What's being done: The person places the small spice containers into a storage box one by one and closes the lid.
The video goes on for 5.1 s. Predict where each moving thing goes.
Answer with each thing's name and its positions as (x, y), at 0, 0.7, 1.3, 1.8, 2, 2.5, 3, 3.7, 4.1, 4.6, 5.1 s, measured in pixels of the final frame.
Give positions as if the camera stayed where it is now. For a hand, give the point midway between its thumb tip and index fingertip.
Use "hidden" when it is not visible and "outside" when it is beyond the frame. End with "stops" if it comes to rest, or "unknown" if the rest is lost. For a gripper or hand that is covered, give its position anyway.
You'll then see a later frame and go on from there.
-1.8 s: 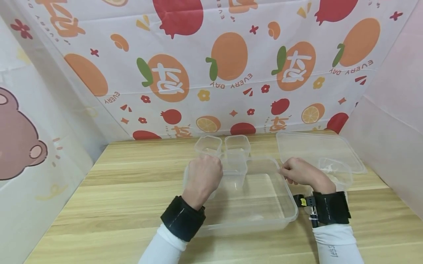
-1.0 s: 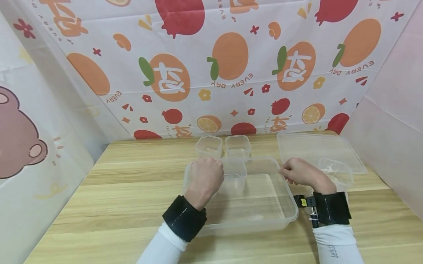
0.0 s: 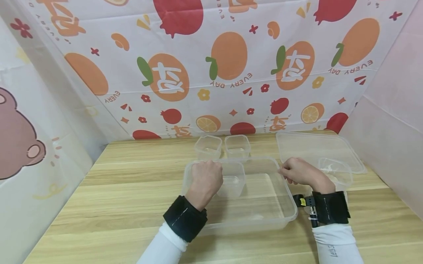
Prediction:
left hand: (202, 176) (201, 177) (201, 177) (206, 176) (206, 174) (193, 160) (185, 155) (180, 154) stops

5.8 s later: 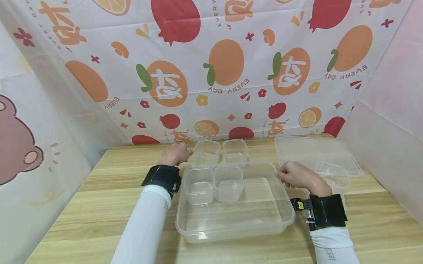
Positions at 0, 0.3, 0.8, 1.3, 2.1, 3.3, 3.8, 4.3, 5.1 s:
small clear plastic container: (207, 153) (207, 153) (207, 153) (207, 153) (203, 153) (205, 146) (210, 143) (216, 141) (229, 143)
left hand: (178, 157) (179, 157) (180, 157) (180, 156) (177, 157) (180, 146) (182, 144) (187, 141) (198, 142)

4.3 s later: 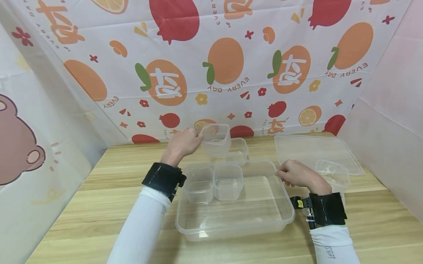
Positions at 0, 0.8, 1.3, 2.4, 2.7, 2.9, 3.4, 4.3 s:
small clear plastic container: (215, 140) (228, 142) (235, 145) (245, 153) (249, 156) (250, 157) (256, 164) (260, 169)
left hand: (187, 140) (198, 141) (201, 144) (212, 150) (216, 152) (218, 152) (224, 160) (230, 164)

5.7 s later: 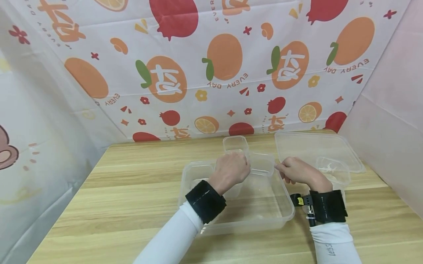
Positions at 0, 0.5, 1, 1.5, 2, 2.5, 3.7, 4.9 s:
left hand: (232, 168) (234, 173) (233, 174) (232, 175) (233, 177) (229, 180) (235, 176) (205, 166)

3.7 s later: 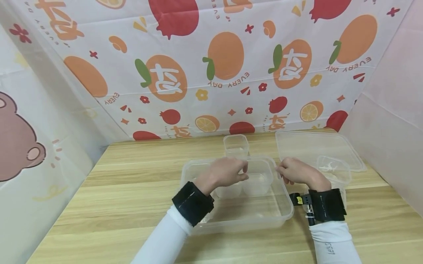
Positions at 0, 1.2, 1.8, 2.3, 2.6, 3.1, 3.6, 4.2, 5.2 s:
left hand: (236, 177) (205, 167) (193, 166) (181, 165) (177, 168) (175, 168) (169, 173) (172, 175) (172, 175)
right hand: (268, 175) (268, 175) (268, 175) (268, 175) (268, 175) (268, 175) (268, 175) (269, 174) (313, 168)

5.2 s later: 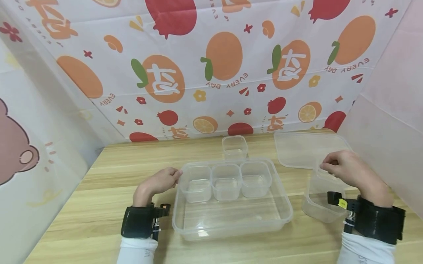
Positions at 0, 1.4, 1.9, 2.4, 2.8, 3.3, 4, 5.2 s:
small clear plastic container: (323, 200) hidden hidden (307, 182) (302, 174) (299, 166) (296, 159) (283, 158)

